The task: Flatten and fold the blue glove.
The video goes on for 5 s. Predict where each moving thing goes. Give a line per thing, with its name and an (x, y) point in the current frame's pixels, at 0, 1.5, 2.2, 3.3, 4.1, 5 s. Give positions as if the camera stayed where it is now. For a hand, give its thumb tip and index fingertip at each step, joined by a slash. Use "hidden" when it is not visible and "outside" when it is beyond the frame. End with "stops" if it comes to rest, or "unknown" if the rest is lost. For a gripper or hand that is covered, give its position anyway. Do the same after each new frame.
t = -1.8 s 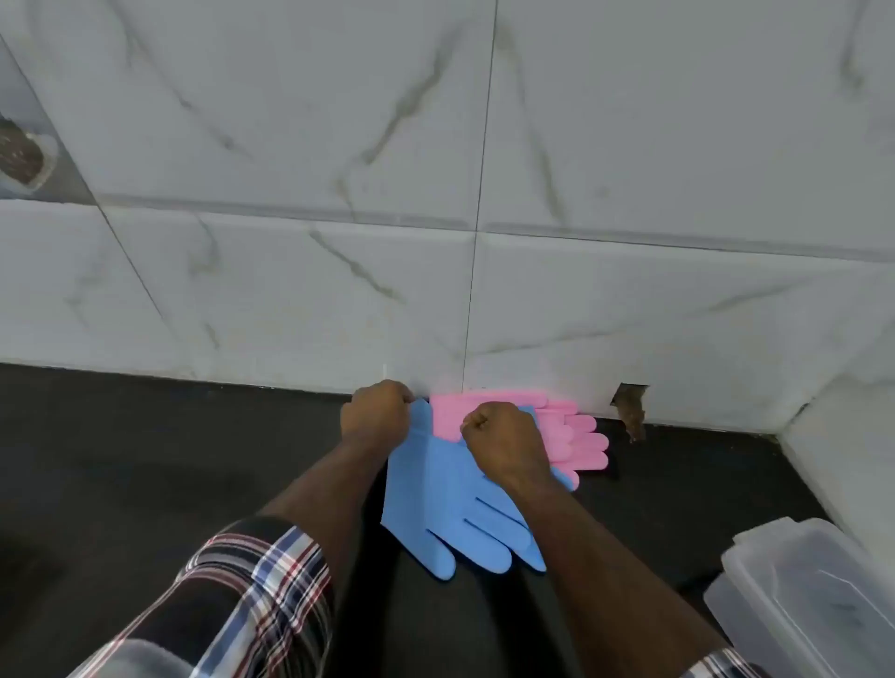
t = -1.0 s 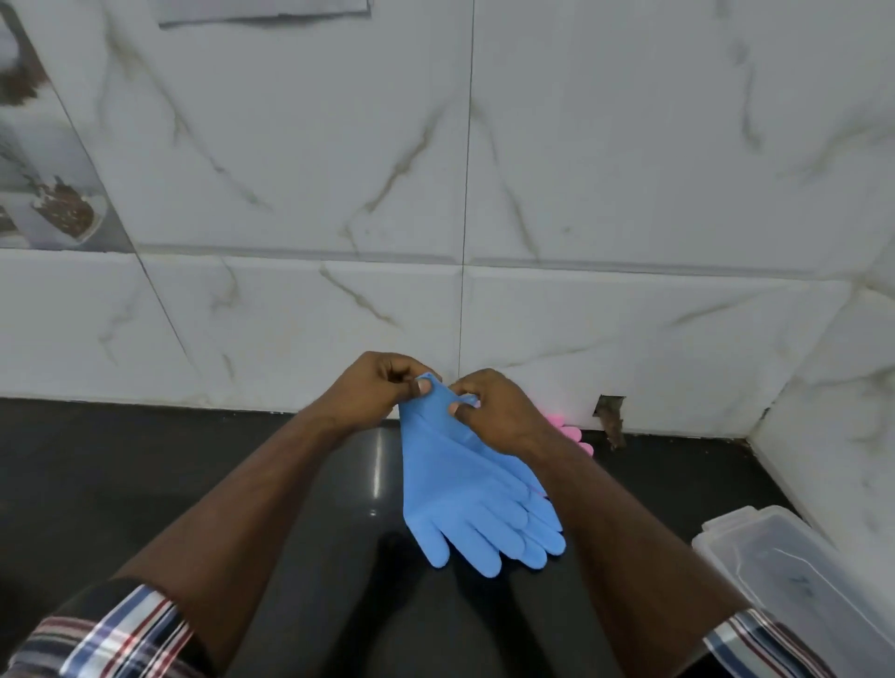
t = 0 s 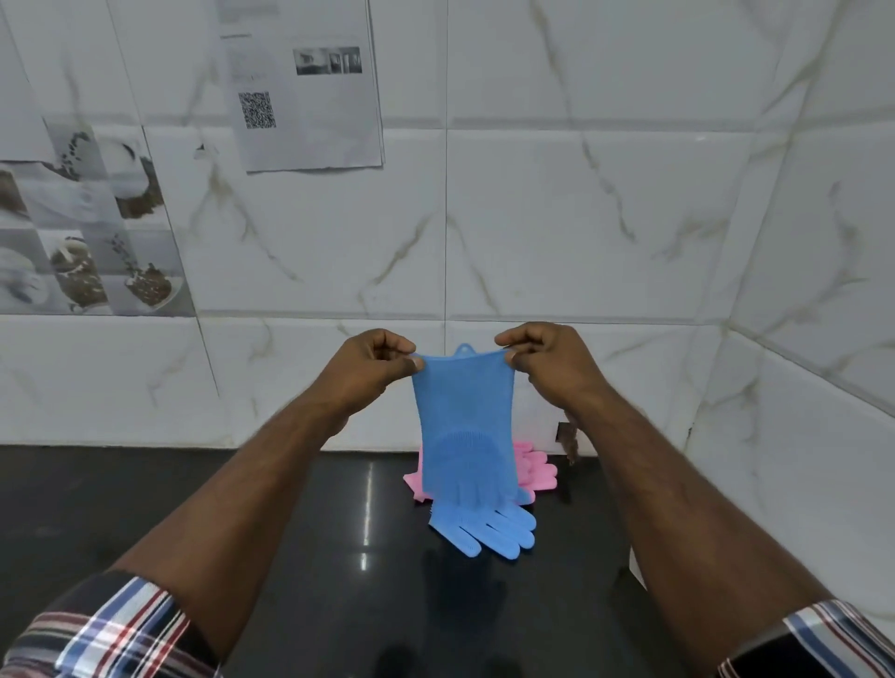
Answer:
blue silicone glove: (466, 433) (475, 458) (488, 647) (485, 671) outside outside
blue silicone glove: (484, 524) (484, 524) (484, 524) (484, 524) (484, 524) (478, 498)
left hand: (420, 359)/(412, 354) (395, 391)/(391, 405) (398, 648)/(402, 641) outside (429, 631)/(436, 643) (448, 542)/(453, 540)
right hand: (512, 357)/(498, 342) (576, 447)/(571, 443) (552, 580)/(550, 578) outside (559, 583)/(557, 590) (520, 503)/(528, 516)

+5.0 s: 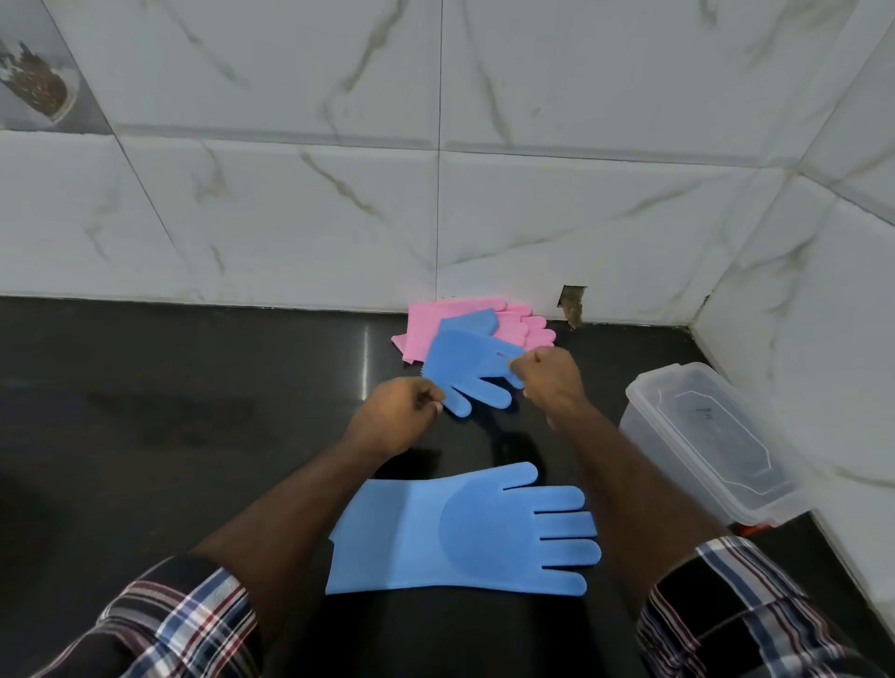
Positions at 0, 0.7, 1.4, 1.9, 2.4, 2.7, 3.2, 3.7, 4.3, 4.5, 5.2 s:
blue silicone glove: (470, 361) (458, 318) (461, 360) (473, 363) (399, 355) (412, 377) (421, 400) (445, 418) (470, 504) (451, 518) (419, 484)
left hand: (436, 403)/(442, 401) (439, 209)/(447, 213) (444, 223)/(463, 233) (401, 256)/(409, 243) (424, 252)/(414, 257) (452, 246)/(452, 254) (429, 333)/(433, 325) (368, 385)/(373, 390) (395, 453)/(402, 463) (367, 455)/(365, 437) (327, 459)/(326, 463)
right hand: (516, 367)/(523, 380) (542, 207)/(535, 206) (476, 230)/(472, 200) (480, 209)/(484, 220) (509, 219)/(510, 207) (458, 237)/(458, 246) (486, 254)/(482, 260) (567, 310)/(567, 314) (601, 423)/(602, 423) (563, 437)/(570, 451) (520, 429)/(528, 418)

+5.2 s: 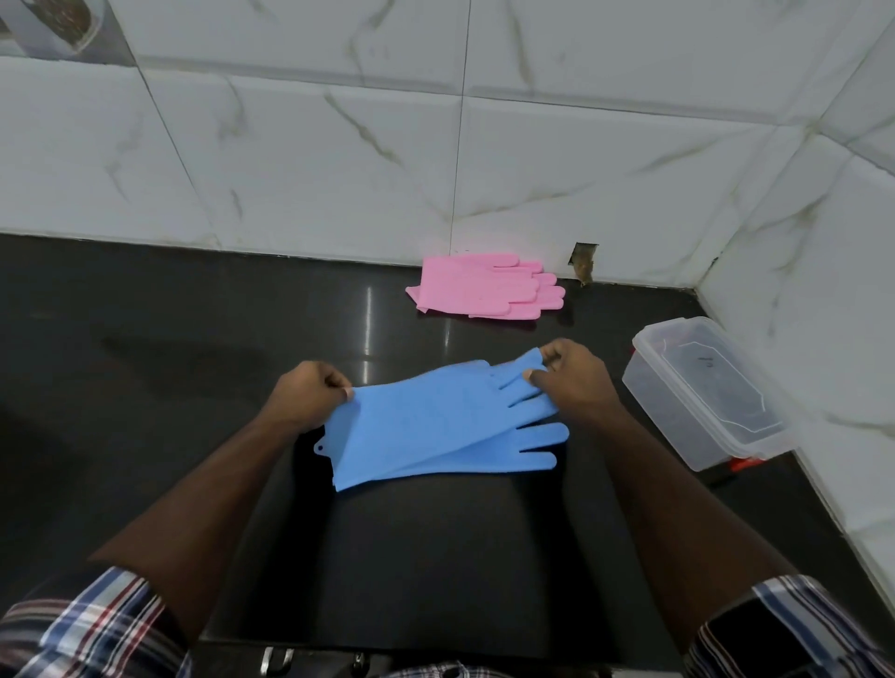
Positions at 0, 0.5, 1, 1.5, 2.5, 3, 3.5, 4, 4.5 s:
blue silicone glove: (436, 415) (434, 404) (451, 405) (455, 422) (454, 424) (454, 429) (448, 428) (445, 426) (440, 425)
left hand: (348, 393)/(347, 396) (406, 458)/(405, 443) (401, 418)/(408, 418) (393, 461)/(398, 452) (382, 465)/(389, 461) (381, 461)/(381, 468) (346, 399)/(350, 399) (335, 390)/(338, 394) (329, 394)/(333, 397)
right hand: (532, 370)/(539, 361) (523, 398)/(542, 397) (557, 389)/(562, 387) (565, 411)/(570, 407) (572, 384)/(575, 383) (566, 405)/(571, 396) (555, 395)/(557, 386) stops

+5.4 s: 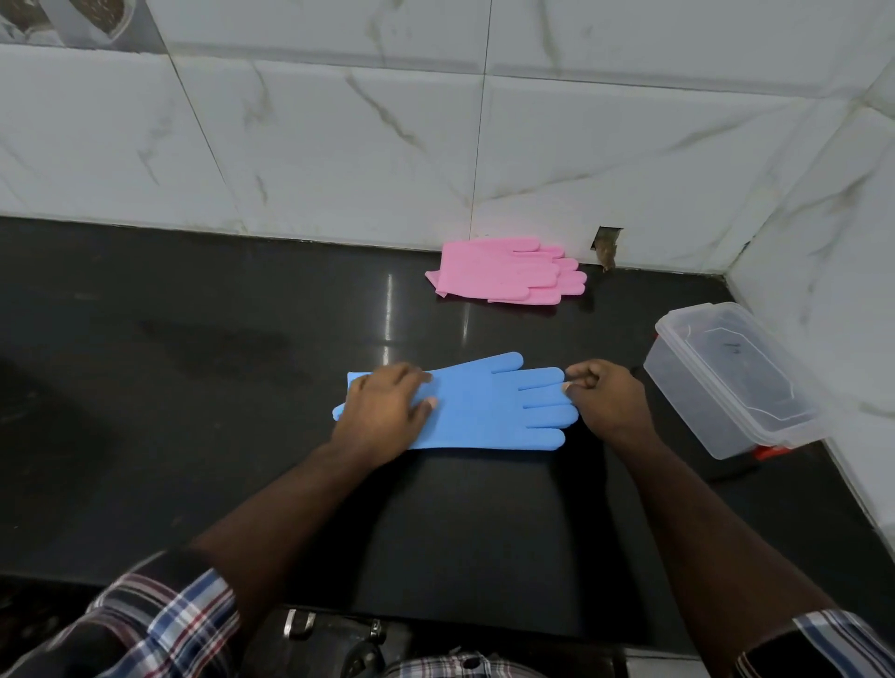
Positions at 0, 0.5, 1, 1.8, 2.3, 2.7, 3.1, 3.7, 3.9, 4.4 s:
blue silicone glove: (459, 411) (459, 411) (455, 419) (456, 415) (434, 425) (456, 383) (510, 301) (458, 314) (472, 384) (479, 388)
blue silicone glove: (457, 405) (458, 405) (455, 414) (456, 410) (435, 421) (458, 380) (510, 296) (459, 309) (472, 380) (479, 384)
left hand: (431, 401)/(426, 379) (431, 414)/(421, 374) (404, 375)/(406, 380) (481, 349)/(471, 357) (398, 366)/(407, 369) (430, 330)/(436, 326) (462, 288)/(466, 276) (431, 324)/(433, 312) (430, 419)/(433, 425) (380, 373)/(366, 373)
right hand: (571, 385)/(571, 376) (562, 383)/(559, 380) (557, 392)/(576, 385) (556, 376)/(561, 368) (414, 376)/(422, 371) (448, 401)/(475, 348) (514, 337)/(527, 316) (561, 332)/(549, 329) (569, 430)/(541, 411) (576, 385)/(590, 372)

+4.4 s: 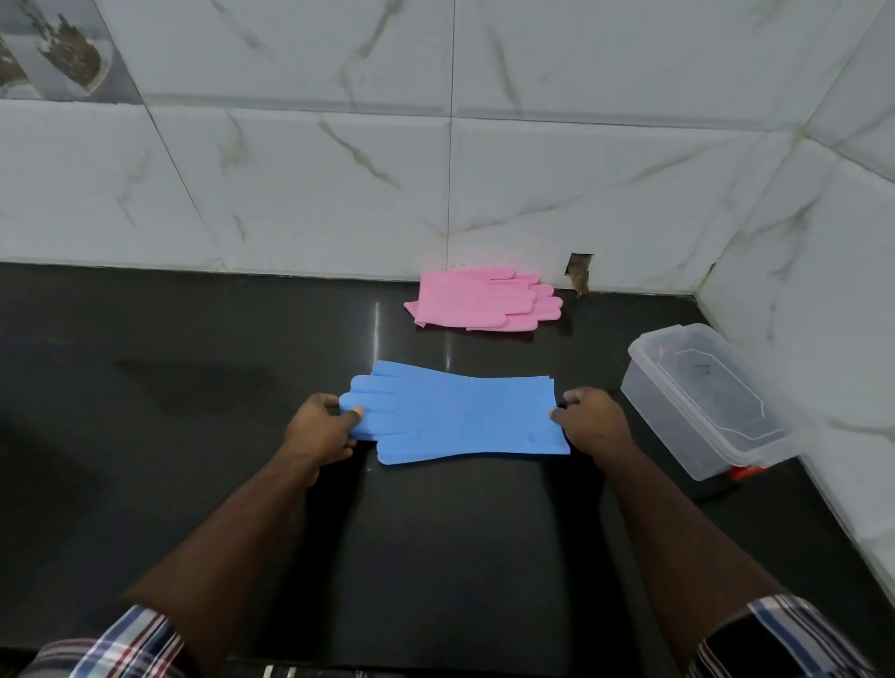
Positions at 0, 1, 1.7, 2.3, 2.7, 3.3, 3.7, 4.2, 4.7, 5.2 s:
blue silicone glove: (459, 418) (455, 415) (461, 414) (465, 414) (465, 414) (457, 406) (449, 403) (419, 410) (395, 421) (382, 415)
blue silicone glove: (459, 414) (455, 410) (461, 408) (466, 410) (466, 409) (456, 400) (446, 397) (412, 405) (389, 415) (379, 411)
left hand: (358, 408)/(344, 407) (349, 422)/(344, 406) (451, 438)/(448, 377) (445, 452)/(446, 373) (434, 451)/(440, 374) (433, 453)/(439, 370) (449, 422)/(443, 367) (416, 341)/(421, 351) (360, 395)/(358, 399) (356, 400)/(362, 403)
right hand: (555, 411)/(568, 397) (538, 385)/(545, 378) (546, 401)/(540, 362) (547, 422)/(536, 379) (549, 428)/(535, 380) (518, 381)/(505, 315) (480, 367)/(466, 302) (438, 373)/(430, 310) (357, 392)/(365, 345) (403, 414)/(419, 382)

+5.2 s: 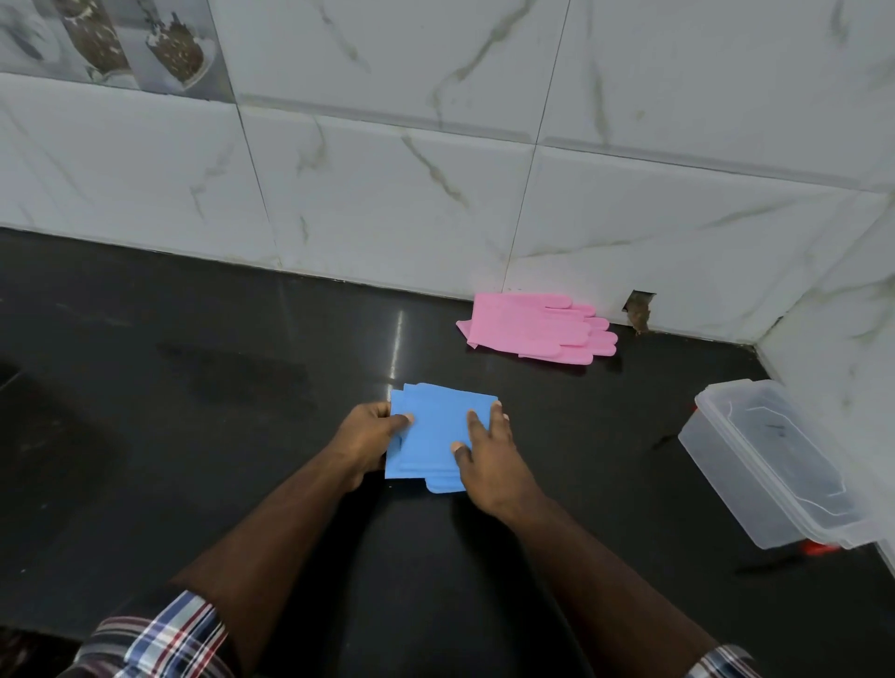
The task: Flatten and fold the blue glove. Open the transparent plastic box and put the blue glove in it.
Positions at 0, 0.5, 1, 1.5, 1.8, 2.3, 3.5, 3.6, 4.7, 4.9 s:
transparent plastic box with lid: (778, 463) (778, 463) (778, 463) (778, 463) (778, 463) (778, 463) (765, 460) (759, 461) (550, 433) (550, 430)
left hand: (412, 419)/(417, 423) (400, 419)/(414, 417) (419, 429)/(414, 395) (394, 399)/(387, 406) (393, 400)/(390, 395) (442, 425)/(432, 388) (710, 448)/(680, 403) (724, 446)/(693, 410) (530, 395)/(534, 397) (528, 391)/(527, 388)
right hand: (458, 440)/(474, 407) (465, 436)/(472, 405) (459, 445)/(463, 410) (458, 449)/(458, 417) (479, 429)/(476, 401) (467, 439)/(468, 407) (737, 419)/(736, 415) (736, 434)/(734, 423) (616, 394)/(608, 410) (616, 394)/(611, 410)

